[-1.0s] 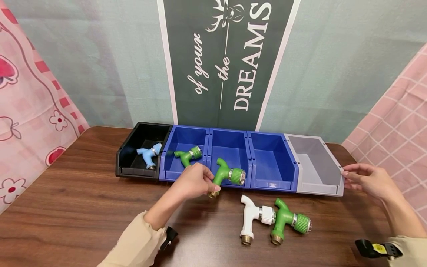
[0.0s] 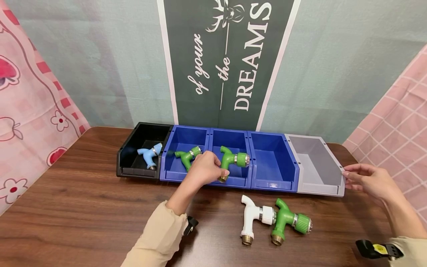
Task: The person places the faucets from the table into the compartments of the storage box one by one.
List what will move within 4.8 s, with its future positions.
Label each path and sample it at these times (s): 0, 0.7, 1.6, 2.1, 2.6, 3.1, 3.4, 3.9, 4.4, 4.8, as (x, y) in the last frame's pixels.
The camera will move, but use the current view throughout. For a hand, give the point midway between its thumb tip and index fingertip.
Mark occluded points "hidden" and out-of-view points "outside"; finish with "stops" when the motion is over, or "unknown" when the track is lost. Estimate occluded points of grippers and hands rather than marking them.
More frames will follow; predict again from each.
green faucet: (230, 158) (230, 150) (228, 148) (227, 149) (228, 157) stops
left hand: (229, 175) (230, 165) (232, 161) (232, 159) (231, 161) (229, 160) (224, 155) (205, 150) (175, 150) (152, 150)

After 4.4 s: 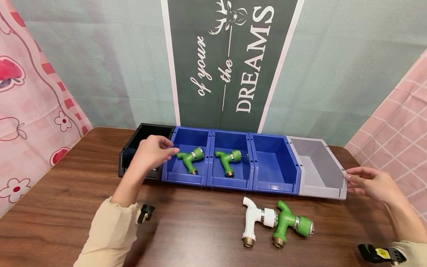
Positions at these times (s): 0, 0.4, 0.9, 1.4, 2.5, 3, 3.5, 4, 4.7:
left hand: (178, 150) (154, 151) (129, 152) (120, 156) stops
right hand: (353, 176) (353, 176) (353, 176) (353, 176) (353, 177) (354, 177) (357, 175) (354, 177) (336, 189)

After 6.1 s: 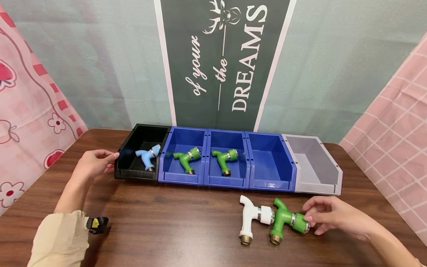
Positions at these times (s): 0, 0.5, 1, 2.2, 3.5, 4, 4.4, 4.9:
green faucet: (284, 216) (284, 216) (284, 216) (283, 212) (287, 203) (286, 198) (283, 193) (280, 183)
right hand: (313, 218) (312, 223) (311, 222) (310, 210) (312, 197) (311, 192) (308, 187) (304, 176)

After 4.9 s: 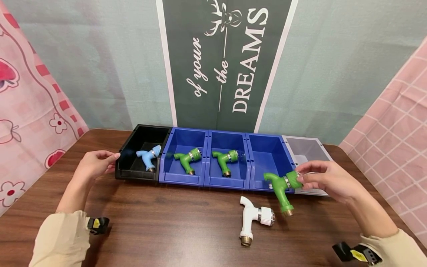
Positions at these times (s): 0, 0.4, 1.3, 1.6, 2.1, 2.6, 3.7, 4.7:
green faucet: (280, 184) (278, 176) (270, 163) (268, 159) (267, 156) (264, 155) (259, 160) (262, 161)
right hand: (304, 177) (300, 168) (292, 154) (289, 149) (286, 147) (282, 146) (272, 152) (278, 152)

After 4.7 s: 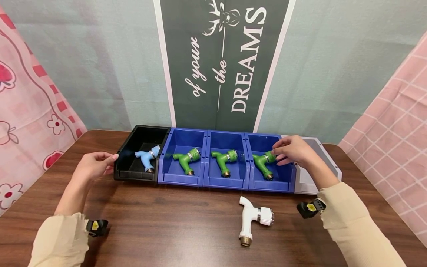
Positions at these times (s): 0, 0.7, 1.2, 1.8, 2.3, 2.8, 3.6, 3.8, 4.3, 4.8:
right hand: (278, 152) (280, 154) (281, 157) (281, 163) (281, 170) (282, 180) (277, 200) (277, 205) (276, 212) (274, 216)

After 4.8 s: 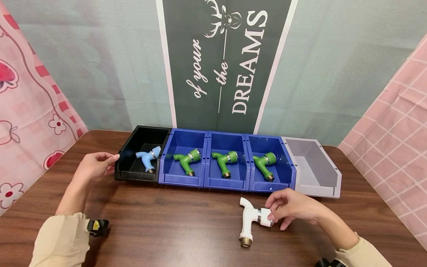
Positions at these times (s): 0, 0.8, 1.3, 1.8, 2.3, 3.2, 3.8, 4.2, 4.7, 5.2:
white faucet: (251, 215) (251, 214) (252, 212) (255, 211) (260, 208) (268, 205) (276, 199) (284, 192) (299, 182) (309, 176)
right hand: (274, 217) (274, 215) (274, 211) (276, 206) (280, 202) (289, 196) (298, 190) (308, 184) (326, 175) (338, 168)

